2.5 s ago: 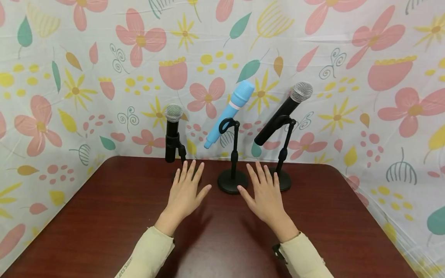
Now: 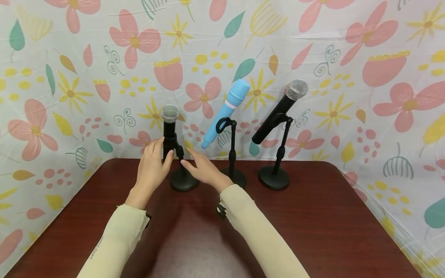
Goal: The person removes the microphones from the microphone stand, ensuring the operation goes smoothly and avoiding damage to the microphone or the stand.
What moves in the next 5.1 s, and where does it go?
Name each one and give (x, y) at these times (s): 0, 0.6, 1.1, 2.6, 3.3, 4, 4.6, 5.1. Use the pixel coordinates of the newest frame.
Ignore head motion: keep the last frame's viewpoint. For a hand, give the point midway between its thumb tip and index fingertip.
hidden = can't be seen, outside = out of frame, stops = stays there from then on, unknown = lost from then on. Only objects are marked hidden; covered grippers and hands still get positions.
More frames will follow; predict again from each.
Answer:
black microphone with silver mesh head: (169, 133) (169, 133) (169, 134) (168, 134) (169, 135) (177, 137) (179, 140) (181, 141)
short black microphone stand: (182, 164) (182, 164) (181, 163) (180, 164) (180, 168) (185, 171) (189, 173) (194, 174)
left hand: (175, 145) (173, 139) (174, 132) (176, 137) (177, 137) (185, 137) (189, 140) (190, 142)
right hand: (191, 155) (191, 152) (189, 157) (186, 160) (189, 165) (195, 170) (196, 172) (199, 173)

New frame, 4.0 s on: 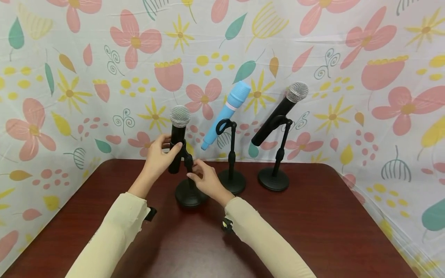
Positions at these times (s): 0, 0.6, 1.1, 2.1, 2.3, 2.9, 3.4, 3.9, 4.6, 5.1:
black microphone with silver mesh head: (177, 138) (179, 141) (181, 142) (179, 143) (178, 141) (179, 134) (176, 131) (173, 126) (144, 107) (149, 133)
left hand: (185, 139) (189, 141) (190, 143) (187, 142) (188, 139) (188, 132) (185, 129) (182, 124) (154, 108) (156, 129)

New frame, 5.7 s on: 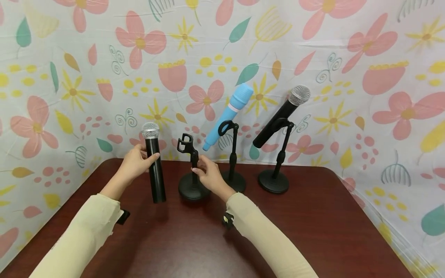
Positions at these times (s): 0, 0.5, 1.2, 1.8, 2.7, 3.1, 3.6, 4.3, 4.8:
black microphone with silver mesh head: (154, 162) (158, 183) (160, 202) (160, 211) (162, 224) stops
short black microphone stand: (194, 166) (192, 165) (190, 163) (188, 163) (187, 161) (183, 161) stops
left hand: (160, 151) (167, 170) (171, 188) (171, 198) (173, 210) stops
right hand: (201, 166) (199, 164) (196, 161) (194, 160) (193, 158) (188, 159) stops

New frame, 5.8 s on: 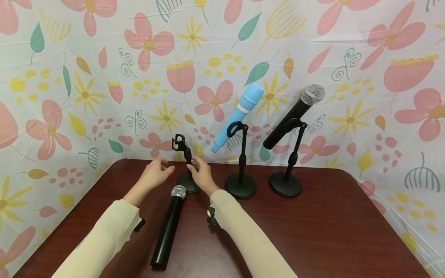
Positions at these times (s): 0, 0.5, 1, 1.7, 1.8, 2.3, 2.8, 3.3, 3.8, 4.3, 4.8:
left hand: (178, 165) (183, 161) (190, 158) (195, 155) (197, 154) (207, 142) (221, 124) (238, 110) (248, 109) (249, 110) (246, 108)
right hand: (196, 161) (199, 162) (204, 161) (221, 154) (226, 152) (252, 146) (258, 151) (255, 157) (251, 162) (248, 163) (245, 163)

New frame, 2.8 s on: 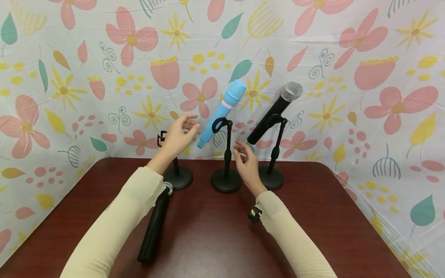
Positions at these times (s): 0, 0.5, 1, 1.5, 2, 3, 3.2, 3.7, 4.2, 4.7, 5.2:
light blue microphone: (222, 113) (222, 113) (223, 113) (223, 113) (220, 112) (202, 106) (202, 107) (201, 107) (200, 105) (202, 100) (198, 96)
tall black microphone stand: (227, 155) (227, 155) (227, 155) (228, 155) (225, 155) (213, 157) stops
left hand: (206, 121) (222, 107) (232, 105) (233, 107) (230, 105) (212, 106) (212, 107) (211, 107) (209, 102) (211, 97) (208, 91)
right hand: (242, 146) (239, 153) (236, 157) (233, 158) (230, 158) (218, 158) (218, 159) (219, 159) stops

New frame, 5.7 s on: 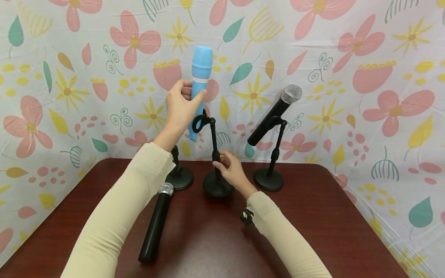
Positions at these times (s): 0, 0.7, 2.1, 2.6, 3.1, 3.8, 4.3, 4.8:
light blue microphone: (198, 93) (183, 80) (182, 143) (182, 157) (182, 170) (181, 186) (181, 196) (179, 205)
left hand: (208, 88) (190, 77) (189, 133) (189, 146) (190, 158) (189, 173) (189, 183) (190, 192)

